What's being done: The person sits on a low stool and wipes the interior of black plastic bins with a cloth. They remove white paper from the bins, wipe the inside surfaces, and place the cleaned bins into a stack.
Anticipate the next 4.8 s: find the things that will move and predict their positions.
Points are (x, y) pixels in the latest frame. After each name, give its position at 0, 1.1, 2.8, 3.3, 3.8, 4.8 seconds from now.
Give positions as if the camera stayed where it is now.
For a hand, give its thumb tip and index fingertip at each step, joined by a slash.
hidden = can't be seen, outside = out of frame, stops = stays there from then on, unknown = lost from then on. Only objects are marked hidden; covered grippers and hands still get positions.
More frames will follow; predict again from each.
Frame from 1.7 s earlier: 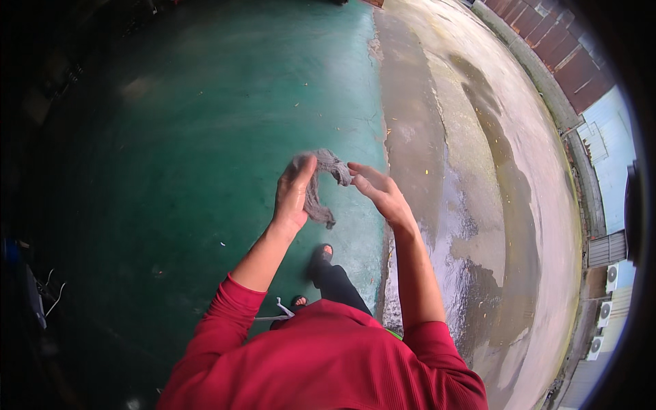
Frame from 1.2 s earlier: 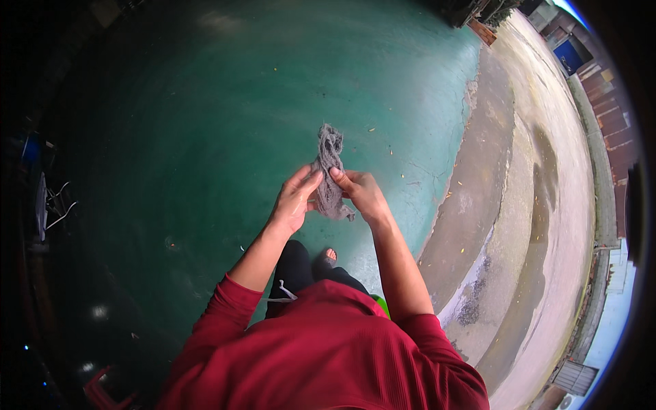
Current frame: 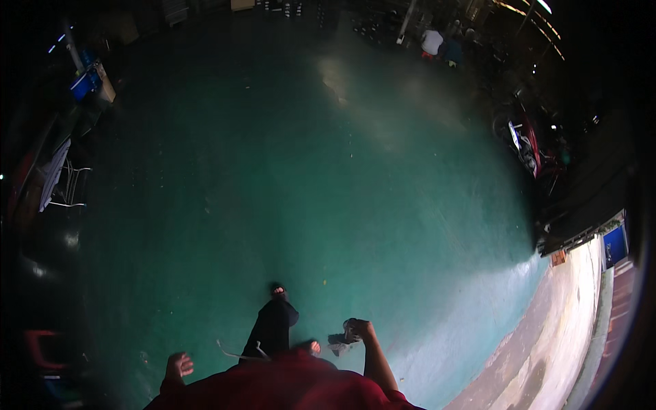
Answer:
grey cloth: (342, 339) (331, 96) (316, 30) (309, 12) (304, 6) outside
left hand: (182, 346)/(184, 347) (268, 62)/(271, 60) outside unknown
right hand: (350, 330)/(351, 323) (329, 85)/(332, 88) (318, 28)/(319, 29) (313, 9)/(315, 10) (304, 5)/(306, 6) outside

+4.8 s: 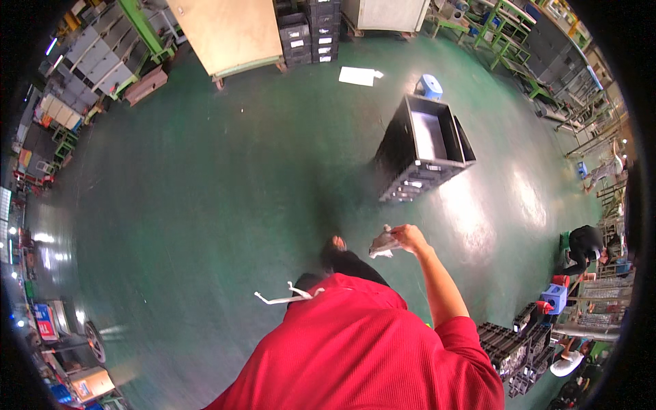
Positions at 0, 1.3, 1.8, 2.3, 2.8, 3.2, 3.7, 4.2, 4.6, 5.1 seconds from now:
grey cloth: (383, 243) (359, 2) outside (361, 6) (350, 8) (338, 17) (335, 14) (336, 10) (344, 6) (351, 6)
black plastic bin: (324, 3) (324, 3) (324, 3) (324, 3) (324, 3) (324, 3) outside outside outside outside
stack of black plastic bins: (325, 23) (325, 23) (325, 23) (325, 23) (325, 23) (309, 14) (306, 12) outside outside outside
left hand: (85, 183)/(89, 174) outside/(362, 1) outside (365, 7)/(360, 7) (341, 5)/(343, 9) (325, 9)/(322, 17) (321, 7)/(318, 16) outside/(318, 7) outside/(329, 2) outside/(333, 3)
right hand: (393, 237)/(391, 233) (360, 2)/(359, 2) outside (383, 10)/(380, 13) outside outside outside outside outside outside

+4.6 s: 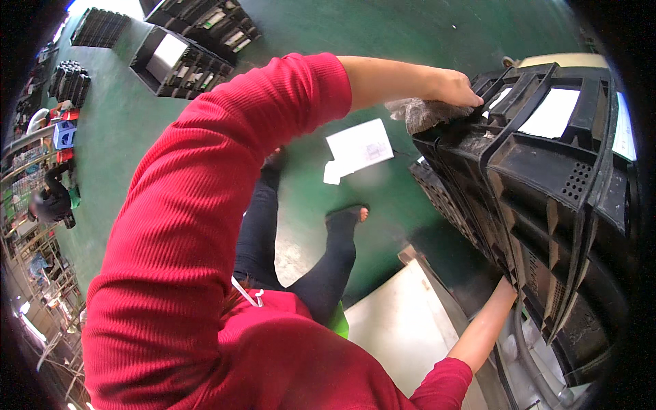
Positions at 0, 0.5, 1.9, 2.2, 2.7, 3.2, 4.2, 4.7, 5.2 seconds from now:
grey cloth: (422, 113) (403, 123) (430, 152) (421, 130) (422, 166) (437, 160) (383, 282) (389, 274) (392, 267)
black plastic bin: (610, 205) (614, 210) (524, 180) (515, 156) (553, 225) (572, 230) (432, 284) (429, 264) (426, 266)
stack of black plastic bins: (512, 174) (511, 169) (490, 194) (496, 204) (515, 242) (510, 220) (506, 255) stops
white ribbed liner sheet: hidden hidden (545, 154) (550, 174) (557, 223) hidden hidden hidden hidden
white paper label: hidden hidden hidden hidden hidden (567, 253) (426, 326) (433, 306) (431, 310)
flat white paper sheet: (360, 146) (360, 146) (360, 146) (460, 233) (493, 259) stops
left hand: (483, 104)/(465, 98) (473, 112)/(455, 101) (466, 127)/(458, 123) (454, 111)/(446, 108) (462, 166)/(458, 145) (483, 184)/(488, 153) (436, 296)/(435, 281) (446, 272)/(436, 259) (449, 278)/(440, 257)
right hand: (540, 259)/(532, 245) (534, 245)/(526, 231) (524, 225)/(521, 214) (449, 254)/(467, 247) (541, 287)/(553, 291) (569, 282)/(585, 278) (484, 318)/(496, 309) (447, 280)/(454, 279) (450, 289)/(453, 292)

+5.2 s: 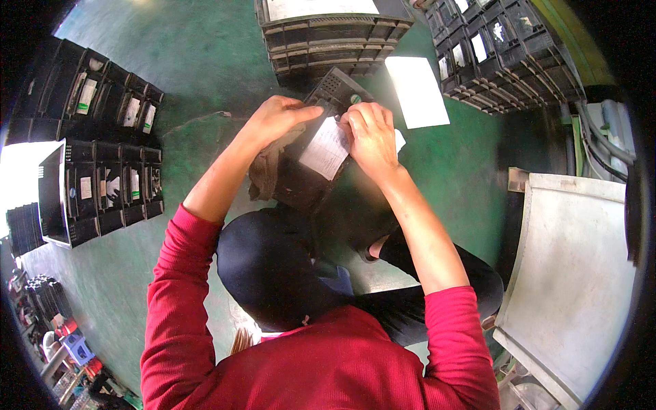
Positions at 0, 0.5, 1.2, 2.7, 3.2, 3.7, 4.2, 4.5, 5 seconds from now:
grey cloth: (266, 169) (254, 158) (259, 148) hidden (253, 132) (170, 162) (226, 252) hidden hidden
black plastic bin: (320, 143) (313, 137) (315, 127) (359, 163) (317, 139) (311, 141) stops
white ribbed liner sheet: hidden hidden hidden (370, 166) (314, 143) (305, 149) (369, 2) outside (396, 6)
white paper label: (325, 149) (319, 141) (366, 145) (395, 143) (393, 137) stops
left hand: (319, 113)/(307, 118) (320, 101)/(292, 96) (318, 94)/(293, 81) (325, 184)/(340, 167) (244, 164)/(256, 161) (157, 155)/(144, 139) (229, 263)/(228, 264) (255, 281)/(255, 280) (257, 299)/(256, 299)
right hand: (348, 125)/(346, 119) (339, 117)/(339, 114) (407, 138)/(411, 126) (412, 137)/(411, 136) (357, 161)/(353, 155) (325, 130)/(325, 125) outside outside (339, 21)/(337, 7)

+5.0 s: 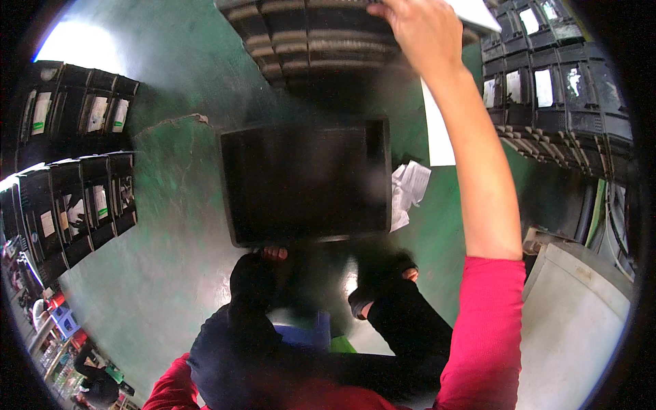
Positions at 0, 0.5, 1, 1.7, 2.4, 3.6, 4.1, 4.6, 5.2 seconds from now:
grey cloth: hidden hidden (176, 311) (115, 256) (231, 332) (188, 285) (191, 265) (203, 280) (199, 266)
black plastic bin: (306, 181) (306, 181) (240, 141) (278, 115) (298, 243) (269, 247) (262, 226) (288, 247) (281, 224)
white ribbed liner sheet: (474, 12) outside stops
white paper label: hidden hidden hidden hidden (302, 282) (277, 279) (276, 282) (314, 309) (406, 334)
left hand: (232, 327)/(232, 324) (225, 318)/(224, 312) (167, 307)/(175, 297) (91, 263)/(95, 247) (247, 310)/(263, 270) (217, 255)/(191, 163) (192, 197)/(192, 145) (218, 221)/(221, 172) (191, 200)/(191, 148)
right hand: (373, 13)/outside (316, 240)/(317, 209) (317, 146)/(305, 160) (358, 123)/(357, 137) (238, 131)/(265, 118) (272, 252)/(273, 249) (297, 287)/(294, 283) (348, 329)/(352, 331) (432, 335)/(436, 330)

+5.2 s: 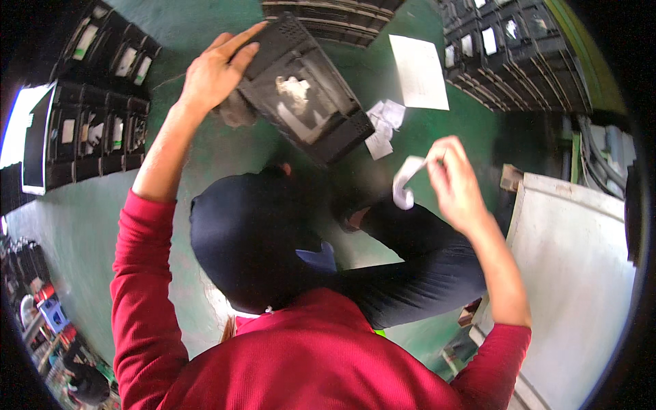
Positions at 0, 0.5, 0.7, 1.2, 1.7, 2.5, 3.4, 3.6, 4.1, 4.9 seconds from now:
grey cloth: (236, 110) hidden hidden hidden (157, 164) (279, 48) (343, 109) (308, 99) (357, 127) (276, 103)
black plastic bin: (299, 90) (304, 94) (305, 95) (321, 108) (262, 90) (303, 105) stops
white paper label: (406, 180) (386, 121) (390, 122) (389, 109) stops
left hand: (254, 47)/(262, 23) (248, 52)/(250, 35) (248, 53)/(246, 38) (267, 80)/(273, 48) (124, 148)/(128, 115) (249, 35)/(254, 6) (255, 97)/(245, 81) stops
right hand: (427, 168)/(429, 163) (387, 133)/(397, 131) (382, 136)/(399, 128) (343, 85)/(344, 58) (300, 123)/(278, 113) (365, 129)/(356, 126) (354, 94)/(363, 95) (294, 94)/(298, 88) (356, 134)/(355, 133) (271, 109)/(271, 104)

